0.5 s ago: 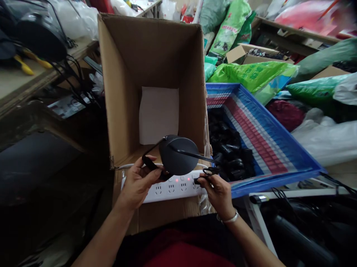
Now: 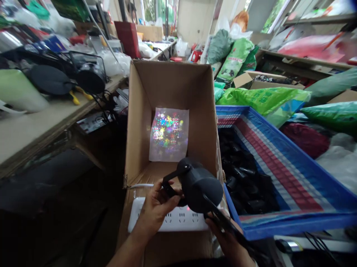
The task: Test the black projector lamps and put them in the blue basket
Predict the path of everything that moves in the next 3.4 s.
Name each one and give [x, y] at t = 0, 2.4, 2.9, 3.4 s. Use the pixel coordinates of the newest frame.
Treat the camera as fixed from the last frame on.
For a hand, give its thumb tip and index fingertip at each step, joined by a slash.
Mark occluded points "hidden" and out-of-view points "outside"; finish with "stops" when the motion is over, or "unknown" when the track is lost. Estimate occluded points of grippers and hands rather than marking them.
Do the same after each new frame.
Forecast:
black projector lamp: [199, 187] [198, 202] [199, 200] [208, 213]
left hand: [181, 197]/[173, 185] [171, 219]/[166, 200] [175, 216]/[169, 200] [188, 242]/[197, 226]

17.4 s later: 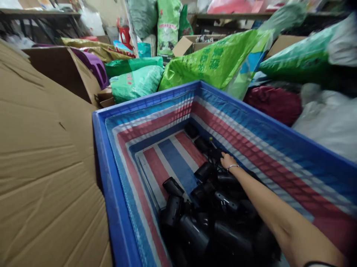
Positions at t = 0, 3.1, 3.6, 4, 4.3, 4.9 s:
black-handled rod with yellow tip: [218, 148] [202, 183] outside [267, 264] [261, 248] outside
right hand: [219, 157]/[220, 155] [199, 191]/[201, 189] outside unknown

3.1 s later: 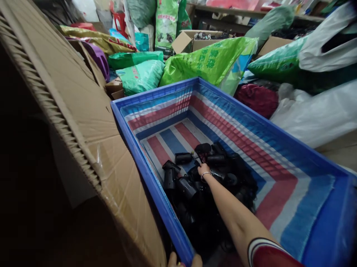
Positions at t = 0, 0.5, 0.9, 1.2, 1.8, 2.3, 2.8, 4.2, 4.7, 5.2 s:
black-handled rod with yellow tip: [198, 160] [238, 200] [235, 192] [234, 187] [244, 197] [253, 207] outside hidden hidden hidden
right hand: [196, 165]/[197, 165] [259, 213]/[254, 214] unknown

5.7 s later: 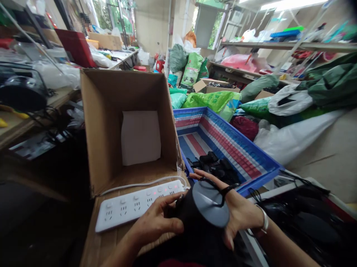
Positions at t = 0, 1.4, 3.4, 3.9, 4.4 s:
black projector lamp: [202, 208] [136, 161] [156, 172] [160, 172] [157, 170]
left hand: [183, 228]/[187, 197] [129, 185]/[125, 172] unknown
right hand: [240, 249]/[200, 171] [179, 182]/[179, 185] [172, 194]/[175, 192] [173, 193]/[173, 196] [178, 183]/[178, 185]

